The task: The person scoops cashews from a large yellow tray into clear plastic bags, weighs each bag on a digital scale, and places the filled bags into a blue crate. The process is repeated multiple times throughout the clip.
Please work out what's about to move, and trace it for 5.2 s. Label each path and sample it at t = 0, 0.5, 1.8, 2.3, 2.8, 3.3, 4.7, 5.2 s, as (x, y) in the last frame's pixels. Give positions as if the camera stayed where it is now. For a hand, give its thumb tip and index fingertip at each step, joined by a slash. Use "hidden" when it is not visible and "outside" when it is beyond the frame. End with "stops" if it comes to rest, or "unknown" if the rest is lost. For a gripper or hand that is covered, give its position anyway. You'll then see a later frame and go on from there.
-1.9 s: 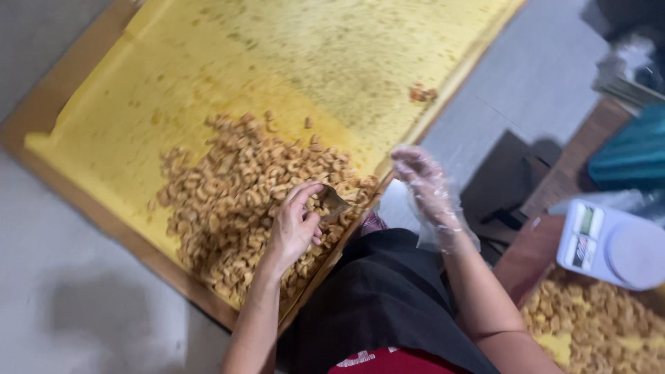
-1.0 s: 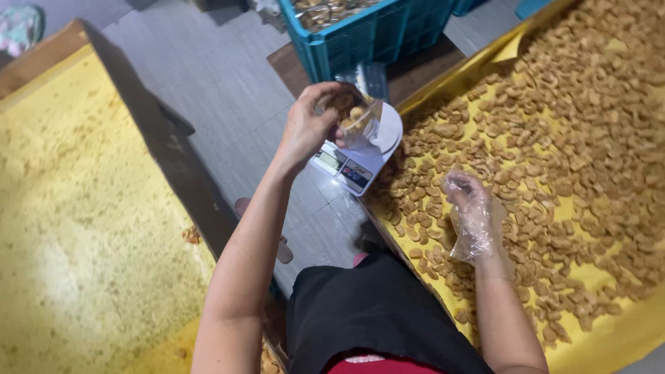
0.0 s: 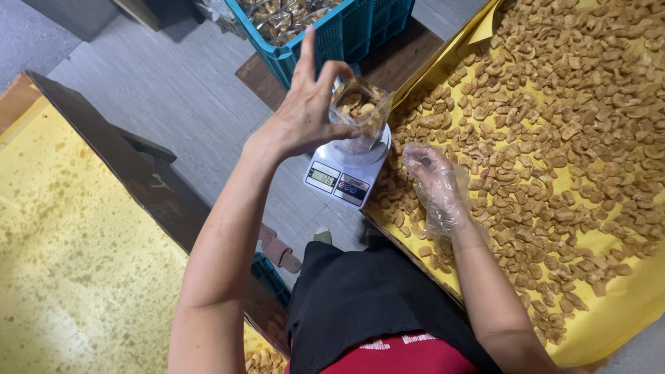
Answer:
clear plastic pouch: (359, 114) (343, 118) (354, 223) (359, 218) (349, 224) (356, 218) outside outside
left hand: (358, 138)/(347, 79) (336, 88)/(331, 92) (337, 168)/(333, 168) (335, 159)/(334, 139) (356, 162)/(349, 155) (318, 173)/(305, 169) outside outside
right hand: (407, 165)/(406, 153) (394, 170)/(391, 157) (362, 156)/(349, 152) (372, 158)/(364, 156) (367, 160)/(364, 154) (382, 153)/(369, 155) (378, 129)/(372, 129) (353, 121)/(354, 127)

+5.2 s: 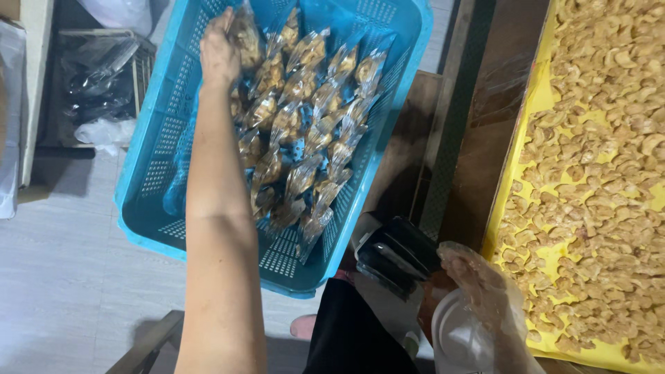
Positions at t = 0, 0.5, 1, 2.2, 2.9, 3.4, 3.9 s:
clear plastic pouch: (244, 39) (219, 65) (235, 145) hidden hidden hidden hidden
clear plastic pouch: hidden hidden hidden (379, 369) outside outside outside
left hand: (227, 42)/(227, 8) (221, 61)/(203, 43) (349, 243)/(351, 242) outside/(385, 372) outside outside outside
right hand: (454, 260)/(446, 250) (442, 261)/(433, 251) (432, 274)/(425, 264) outside outside outside outside

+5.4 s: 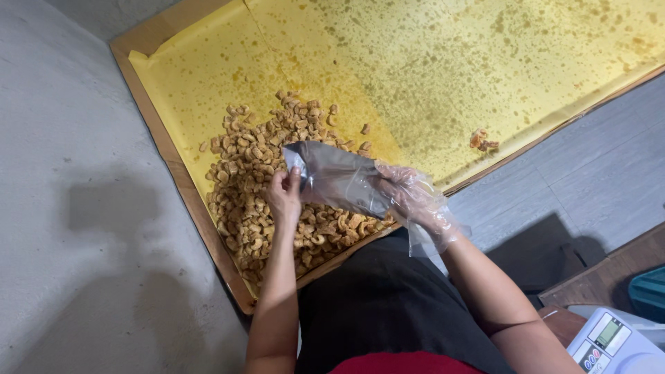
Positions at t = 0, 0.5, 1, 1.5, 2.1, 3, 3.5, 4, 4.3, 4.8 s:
clear plastic pouch: (335, 179) (358, 179) (362, 163) (297, 141) (253, 196) (287, 184) (311, 163) (306, 172) (300, 200) (253, 214)
left hand: (297, 171)/(295, 178) (298, 176)/(307, 177) (323, 174)/(323, 175) (292, 153)/(297, 139) (230, 222)/(229, 194) (305, 188)/(286, 166) (327, 177)/(290, 155) (316, 182)/(292, 157) (291, 207)/(283, 181) (243, 234)/(235, 207)
right hand: (373, 184)/(370, 176) (397, 175)/(396, 167) (377, 154)/(377, 151) (367, 115)/(354, 115) (335, 156)/(339, 161) (333, 108)/(304, 121) (325, 122)/(313, 122) (294, 132)/(287, 124) (383, 136)/(376, 143) (328, 214)/(337, 193)

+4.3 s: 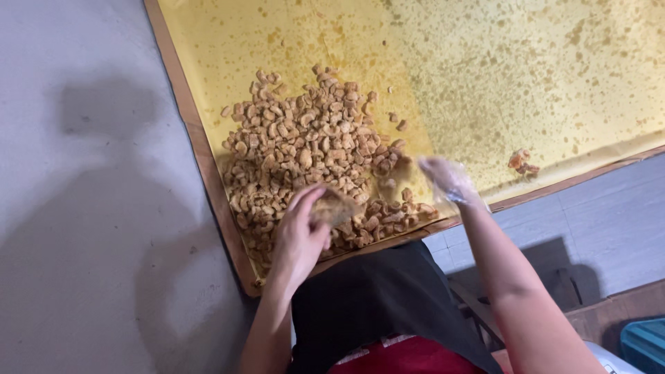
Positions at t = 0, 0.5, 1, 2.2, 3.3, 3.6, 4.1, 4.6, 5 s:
clear plastic pouch: (335, 210) (280, 218) (300, 217) (349, 175) (317, 161) (297, 156) (334, 169) (355, 170) (345, 175)
left hand: (324, 216)/(319, 184) (268, 241)/(261, 206) (299, 234)/(289, 194) (353, 190)/(338, 157) (301, 190)/(308, 153) (287, 180)/(288, 143) (325, 182)/(328, 143) (363, 182)/(358, 153) (335, 185)/(338, 152)
right hand: (434, 147)/(422, 150) (348, 210)/(360, 187) (375, 150)/(350, 159) (408, 138)/(394, 135) (322, 85)/(331, 76) (315, 142)/(312, 140) (372, 138)/(367, 131) (377, 153)/(358, 131) (454, 107)/(437, 109)

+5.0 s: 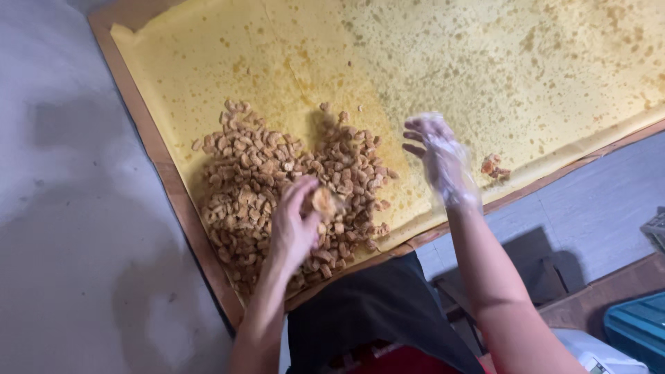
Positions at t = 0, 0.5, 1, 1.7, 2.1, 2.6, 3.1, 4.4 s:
clear plastic pouch: (326, 204) (301, 205) (328, 195) (355, 215) (330, 217) (323, 212) (358, 218) (340, 227)
left hand: (317, 215)/(317, 182) (290, 227)/(292, 191) (321, 215)/(326, 176) (339, 230)/(347, 199) (322, 232)/(323, 202) (312, 230)/(310, 202) (339, 228)/(345, 195) (331, 242)/(332, 208)
right hand: (424, 127)/(409, 129) (368, 143)/(372, 148) (388, 156)/(372, 162) (451, 169)/(442, 164) (408, 179)/(406, 169) (387, 182)/(384, 177) (399, 198)/(399, 180) (393, 211)/(391, 190)

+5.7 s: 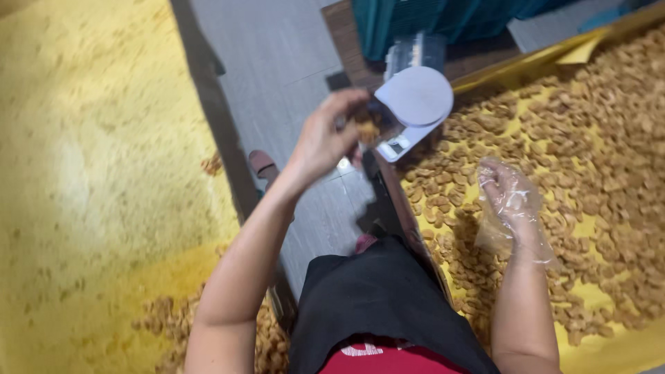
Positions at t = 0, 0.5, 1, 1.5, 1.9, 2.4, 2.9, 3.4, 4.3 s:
clear plastic pouch: (372, 124) (442, 75) (473, 62) (473, 62) (473, 62) (473, 62) (473, 62) (463, 58) (443, 166)
left hand: (355, 133)/(366, 102) (422, 51)/(436, 38) (459, 40)/(464, 1) (436, 68)/(442, 54) (406, 85)/(416, 76) (356, 71)/(340, 63) (238, 171)/(227, 167) (428, 83)/(427, 62) (426, 137)/(416, 131)
right hand: (479, 176)/(482, 161) (485, 214)/(491, 196) (481, 210)/(489, 196) (460, 207)/(465, 194) (446, 208)/(450, 194) (457, 199)/(460, 185) (458, 165)/(461, 152) (446, 157)/(445, 140) (443, 144)/(436, 114)

